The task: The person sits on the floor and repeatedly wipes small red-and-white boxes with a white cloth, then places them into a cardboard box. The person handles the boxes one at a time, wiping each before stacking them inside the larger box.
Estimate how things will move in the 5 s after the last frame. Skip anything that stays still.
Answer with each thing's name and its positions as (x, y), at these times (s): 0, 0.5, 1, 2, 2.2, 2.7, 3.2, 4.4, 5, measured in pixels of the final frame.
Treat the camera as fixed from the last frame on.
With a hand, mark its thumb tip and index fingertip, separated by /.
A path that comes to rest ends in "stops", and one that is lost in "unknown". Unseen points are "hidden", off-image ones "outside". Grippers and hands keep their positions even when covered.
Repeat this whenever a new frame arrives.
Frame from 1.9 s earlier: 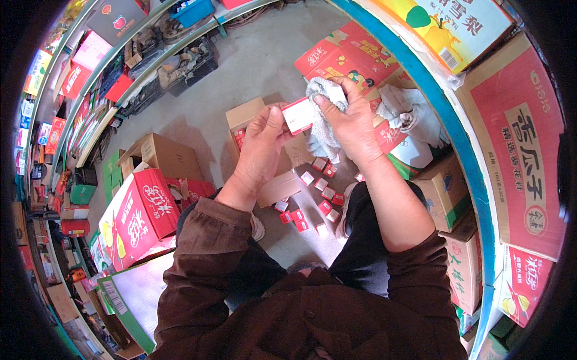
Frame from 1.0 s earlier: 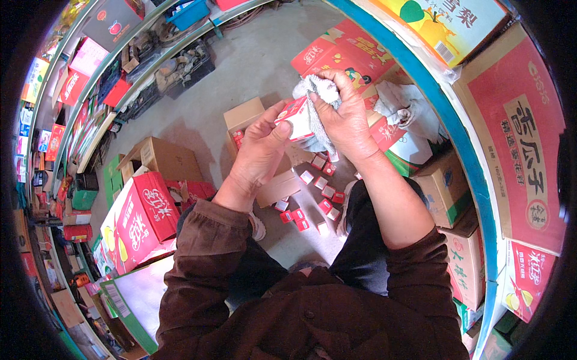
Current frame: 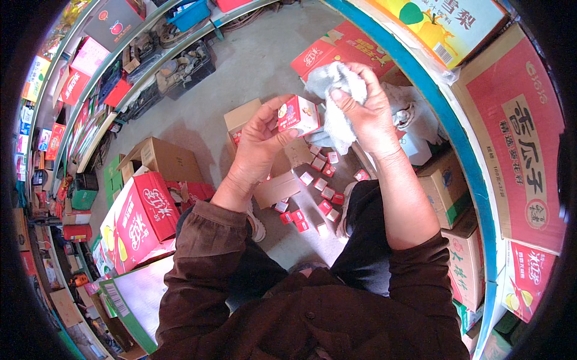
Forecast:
white cloth: (335, 103) (319, 114) (329, 108) (329, 108) (326, 109) (295, 125) (313, 122) (309, 132) (323, 132)
small red-and-white box: (298, 115) (299, 122) (295, 111) (283, 116) (278, 124) (277, 133) (295, 135) (289, 131) (283, 122)
left hand: (298, 133)/(291, 99) (303, 141)/(299, 104) (284, 116)/(293, 100) (263, 106)/(285, 106) (255, 109)/(275, 108) (273, 109)/(292, 107) (281, 112)/(300, 119) (271, 112)/(277, 116) (273, 110)/(276, 107)
right hand: (326, 95)/(336, 68) (309, 102)/(315, 84) (330, 88)/(336, 73) (332, 82)/(338, 75) (334, 79)/(338, 74) (290, 129)/(290, 95) (303, 105)/(309, 88) (303, 108)/(311, 91) (315, 100)/(323, 85)

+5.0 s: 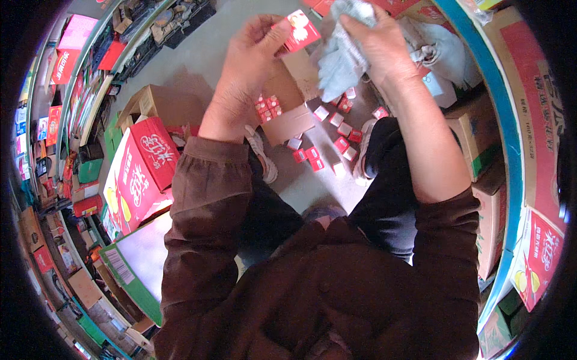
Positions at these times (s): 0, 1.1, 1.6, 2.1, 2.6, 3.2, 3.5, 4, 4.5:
white cloth: (344, 52) (369, 46) (378, 54) (376, 56) (376, 52) (384, 55) (380, 48) (409, 39) (354, 26)
small red-and-white box: (298, 31) (266, 83) (271, 94) (270, 94) (269, 92) (268, 89) (268, 89) (268, 89) hidden
small red-and-white box: (321, 112) (321, 112) (321, 112) (321, 112) (321, 112) (330, 103) (335, 97) (344, 87) (313, 32)
left hand: (285, 24)/(288, 24) (265, 83)/(260, 81) (268, 94)/(266, 92) (268, 90)/(274, 88) (280, 84)/(280, 82) (323, 123)/(323, 119) (328, 119)/(327, 117) (340, 99)/(335, 79) (313, 58)/(305, 17)
right hand: (335, 16)/(342, 4) (374, 28)/(381, 10) (386, 33)/(396, 15) (385, 35)/(396, 16) (381, 32)/(389, 15) (391, 38)/(396, 19) (384, 37)/(390, 17) (417, 14)/(419, 3) (350, 11)/outside

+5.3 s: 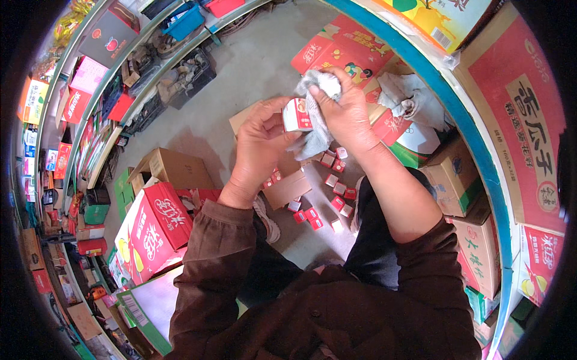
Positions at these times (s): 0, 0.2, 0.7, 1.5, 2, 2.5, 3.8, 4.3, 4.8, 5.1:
white cloth: (316, 112) (326, 106) (312, 111) (312, 109) (313, 110) (306, 117) (350, 103) (336, 105) (318, 122) (327, 126)
small red-and-white box: (298, 115) (301, 112) (295, 117) (292, 115) (287, 113) (290, 125) (265, 111) (285, 110) (288, 118) (292, 118)
left hand: (300, 133)/(292, 100) (298, 132)/(290, 98) (302, 133)/(293, 103) (300, 130)/(286, 101) (301, 126)/(283, 99) (300, 133)/(294, 105) (286, 118)/(263, 95) (297, 122)/(280, 90) (308, 124)/(295, 98) (305, 125)/(296, 98)
right hand: (309, 90)/(317, 75) (321, 81)/(327, 68) (305, 102)/(306, 82) (304, 96)/(311, 78) (307, 98)/(313, 80) (296, 113)/(301, 90) (315, 110)/(315, 86) (337, 80)/(309, 79) (320, 90)/(296, 95) (310, 111)/(298, 106)

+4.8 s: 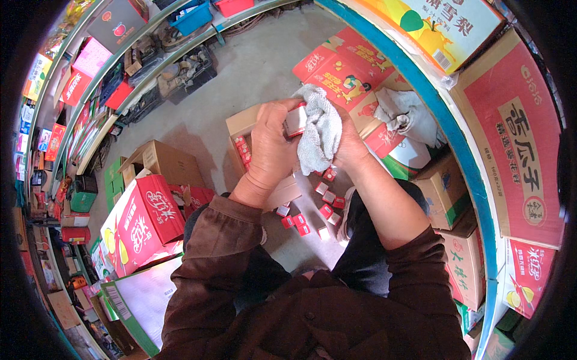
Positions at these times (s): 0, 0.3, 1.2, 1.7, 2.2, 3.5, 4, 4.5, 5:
white cloth: (318, 129) (326, 134) (310, 138) (307, 140) (323, 125) (328, 126) (313, 127) (320, 131) (318, 134)
small red-and-white box: (297, 120) (300, 120) (293, 119) (296, 113) (299, 108) (300, 116) (292, 118) (295, 116) (289, 117)
left hand: (309, 130)/(300, 103) (306, 130)/(301, 103) (285, 128)/(292, 107) (296, 132)/(298, 106) (308, 134)/(285, 92) (306, 133)/(293, 102) (300, 132)/(292, 92) (306, 130)/(286, 103) (295, 128)/(285, 102)
right hand: (324, 98)/(300, 100) (312, 117)/(299, 112) (308, 109)/(298, 108) (311, 108)/(297, 105) (325, 100)/(318, 90) (335, 96)/(326, 97) (314, 106)/(306, 95) (319, 99)/(309, 100) (320, 100)/(307, 96)

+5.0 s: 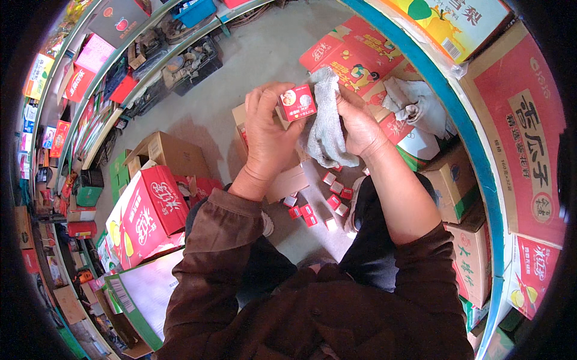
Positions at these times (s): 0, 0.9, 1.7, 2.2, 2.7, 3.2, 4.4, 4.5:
white cloth: (326, 121) (330, 123) (337, 131) (342, 144) (336, 145) (337, 138) (337, 140) (338, 143)
small red-and-white box: (297, 103) (298, 104) (302, 105) (305, 106) (306, 106) (302, 104) (317, 122) (317, 124)
left hand: (302, 115)/(292, 88) (309, 116)/(293, 89) (304, 116)/(298, 88) (310, 117)/(303, 89) (307, 117)/(302, 89) (308, 116)/(297, 86) (317, 128)/(311, 93) (316, 129)/(313, 98)
right hand: (328, 86)/(314, 83) (329, 90)/(317, 85) (329, 107)/(324, 91) (315, 103)/(334, 118) (315, 101)/(329, 121) (330, 84)/(329, 115) (326, 99)/(318, 91) (325, 101)/(317, 94)

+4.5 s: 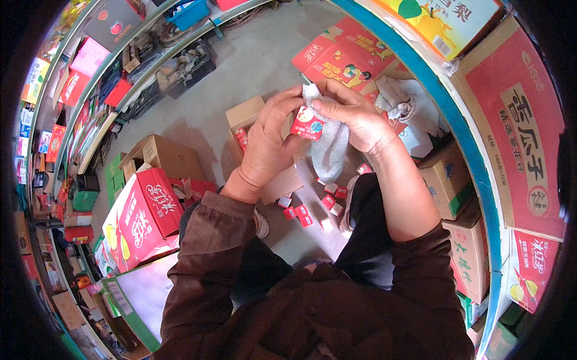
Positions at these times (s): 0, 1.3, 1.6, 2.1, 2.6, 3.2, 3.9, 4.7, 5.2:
white cloth: (329, 141) (315, 117) (332, 123) (339, 135) (340, 131) (331, 123) (327, 122) (334, 119) (352, 126)
small red-and-white box: (308, 123) (288, 109) (279, 99) (247, 107) (249, 132) (257, 137) (259, 139) stops
left hand: (308, 129)/(304, 97) (299, 120)/(282, 99) (293, 110)/(270, 89) (249, 109)/(236, 98) (249, 141)/(240, 129) (255, 150)/(250, 139) (256, 147)/(261, 142) (297, 153)/(298, 148) (325, 184)/(325, 181)
right hand: (315, 101)/(308, 93) (310, 102)/(313, 90) (325, 91)/(331, 83) (326, 107)/(333, 95) (333, 120)/(339, 109) (330, 130)/(334, 116) (326, 129)/(332, 116) (334, 117)/(334, 102) (352, 123)/(354, 107)

